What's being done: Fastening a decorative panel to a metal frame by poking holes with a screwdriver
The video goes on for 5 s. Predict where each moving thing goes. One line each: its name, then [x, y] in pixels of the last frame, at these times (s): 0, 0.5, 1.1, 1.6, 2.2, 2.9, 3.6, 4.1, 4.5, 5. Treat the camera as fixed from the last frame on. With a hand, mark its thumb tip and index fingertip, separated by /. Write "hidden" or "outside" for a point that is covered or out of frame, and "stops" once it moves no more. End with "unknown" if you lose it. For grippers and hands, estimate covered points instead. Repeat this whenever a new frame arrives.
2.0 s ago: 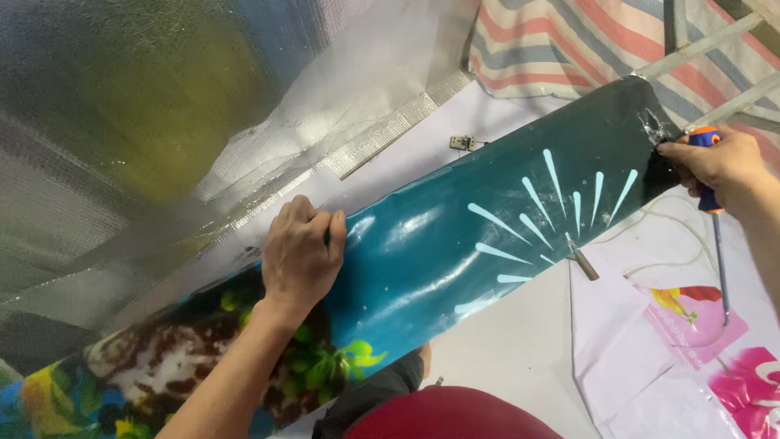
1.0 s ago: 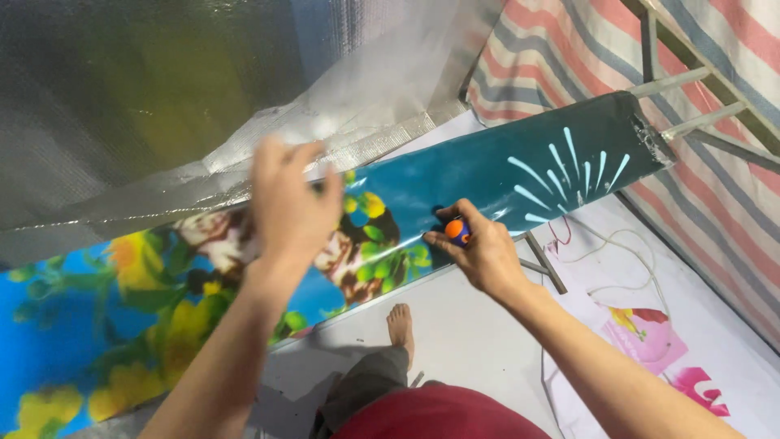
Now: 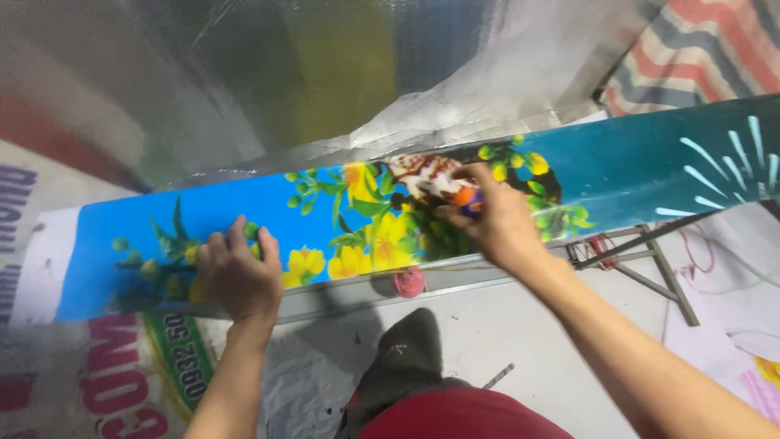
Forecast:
blue floral decorative panel: [408, 210] [405, 204] [330, 218] [280, 232] [294, 237] [316, 230] [262, 251] [248, 262] [237, 261] [207, 211]
blue and orange screwdriver: [470, 202] [343, 235] [347, 227] [344, 227] [343, 228] [352, 224] [190, 254] [150, 275] [141, 274] [137, 283]
left hand: [263, 234]/[241, 220] [254, 228]/[237, 218] [77, 322]/[105, 337] outside outside [54, 289]/[68, 301] [56, 292]/[60, 310] [51, 292]/[38, 313] [51, 292]/[44, 316] [43, 296]/[45, 308]
right hand: [443, 215]/[452, 176] [329, 252]/[332, 227] [326, 255]/[343, 229] [331, 255]/[345, 237] [327, 254]/[344, 237] [333, 249]/[350, 226] [170, 280]/[181, 251] [137, 300]/[139, 266] [117, 295]/[123, 234] [117, 295]/[119, 237]

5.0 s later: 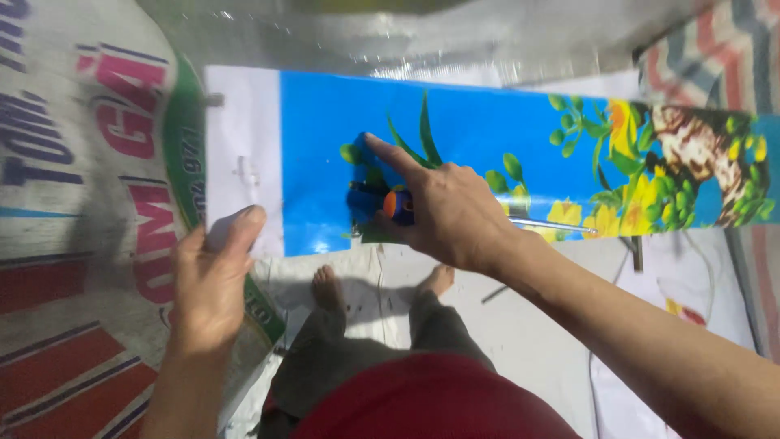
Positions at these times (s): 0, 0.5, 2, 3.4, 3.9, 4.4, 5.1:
blue floral decorative panel: [664, 165] [614, 135] [668, 159] [675, 160] [651, 188] [684, 167] [672, 285]
blue and orange screwdriver: [408, 209] [395, 217] [569, 180] [597, 257] [604, 293] [619, 291] [349, 249]
left hand: [270, 204]/[259, 218] [251, 214]/[241, 185] [257, 200]/[252, 182] unknown
right hand: [381, 220]/[369, 137] [378, 222]/[367, 140] [513, 161]/[537, 133] [677, 223]/[653, 243] [671, 244]/[651, 264] [682, 228]/[666, 252] [323, 278]/[312, 211]

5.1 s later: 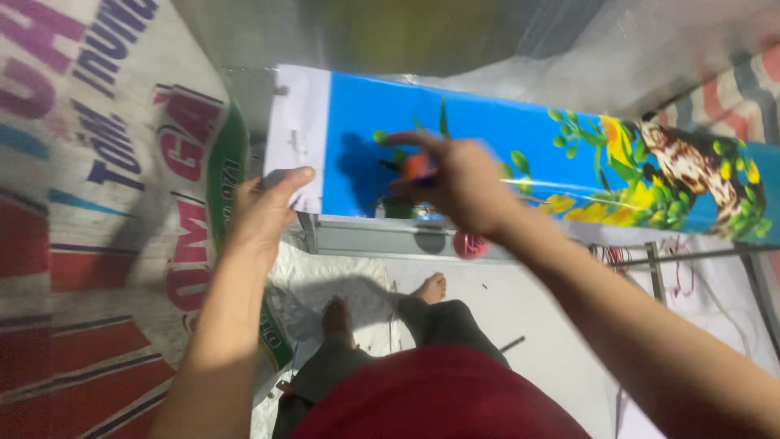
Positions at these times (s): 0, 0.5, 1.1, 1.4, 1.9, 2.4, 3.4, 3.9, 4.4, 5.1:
blue floral decorative panel: [652, 171] [646, 187] [642, 179] [642, 178] [639, 189] [649, 185] stops
blue and orange screwdriver: [420, 169] [346, 210] [426, 186] [423, 188] [345, 200] [424, 203] [395, 171] [383, 162] stops
left hand: [324, 169]/[301, 181] [308, 168]/[293, 184] [267, 156]/[270, 109] [265, 145]/[263, 119] [288, 146]/[273, 177] [296, 161]/[292, 162] [304, 153]/[299, 149] [309, 150]/[309, 151] [305, 148]/[301, 151] [300, 151]/[300, 159]
right hand: [399, 191]/[398, 140] [346, 214]/[314, 161] [363, 168]/[365, 150] [353, 169]/[361, 162] [345, 206]/[315, 163] [357, 167]/[351, 146] [318, 137]/[317, 126] [309, 140]/[313, 128] [310, 135]/[317, 130] [309, 122]/[323, 113]

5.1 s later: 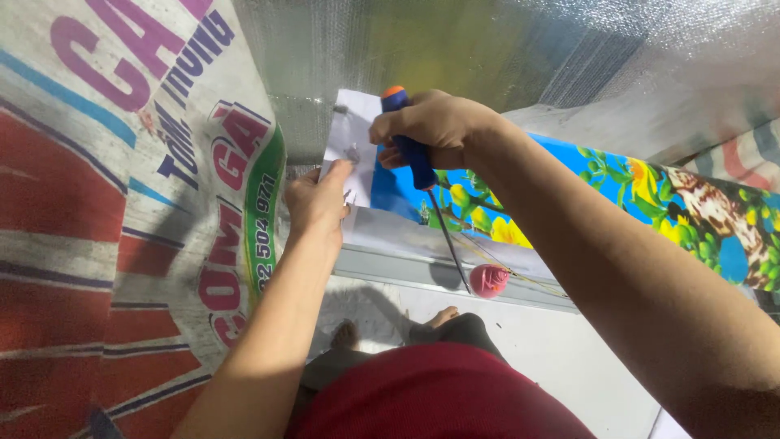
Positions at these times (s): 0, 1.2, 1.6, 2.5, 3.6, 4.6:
blue floral decorative panel: [676, 219] [670, 220] [669, 220] [670, 219] [665, 218] [617, 199]
blue and orange screwdriver: [425, 180] [404, 177] [427, 180] [417, 178] [420, 188] [428, 192]
left hand: [352, 166]/[349, 174] [347, 171]/[346, 180] [352, 168]/[349, 182] [351, 169]/[348, 174] [357, 177]/[354, 184] [381, 180]/[378, 182]
right hand: [366, 140]/[376, 134] [384, 115]/[365, 107] [367, 160]/[377, 153] [357, 151]/[361, 141] [359, 157]/[361, 152] [368, 163]/[379, 155]

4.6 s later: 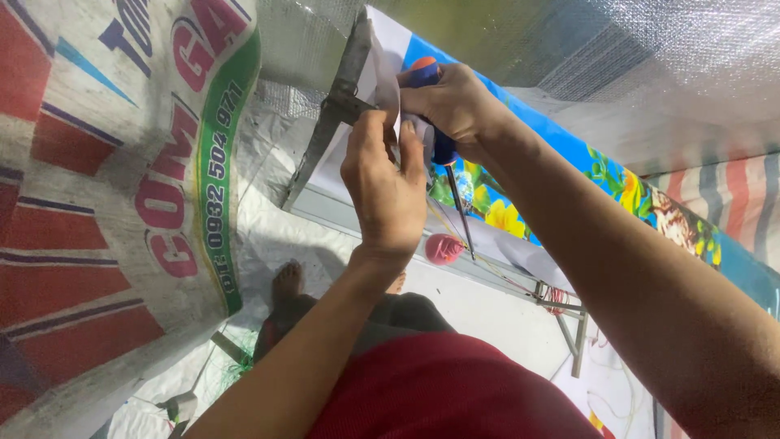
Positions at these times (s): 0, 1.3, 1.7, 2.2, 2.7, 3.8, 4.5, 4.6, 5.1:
blue floral decorative panel: [652, 213] [654, 195] [538, 228] [531, 219] [658, 204] [667, 239] [668, 247] stops
blue and orange screwdriver: [445, 154] [447, 143] [446, 145] [442, 139] [439, 139] [376, 81] stops
left hand: [403, 127]/[399, 129] [362, 117]/[362, 139] [389, 119]/[392, 121] [357, 124]/[357, 129] [340, 118]/[340, 131] [349, 97]/[362, 81] [340, 104]/[358, 86] stops
right hand: [386, 102]/[402, 96] [373, 96]/[376, 90] [378, 102]/[392, 103] [364, 100]/[371, 101] [360, 93]/[374, 94] [370, 97]/[371, 80] [363, 92]/[374, 76] [361, 90]/[374, 75] [356, 86]/[376, 76]

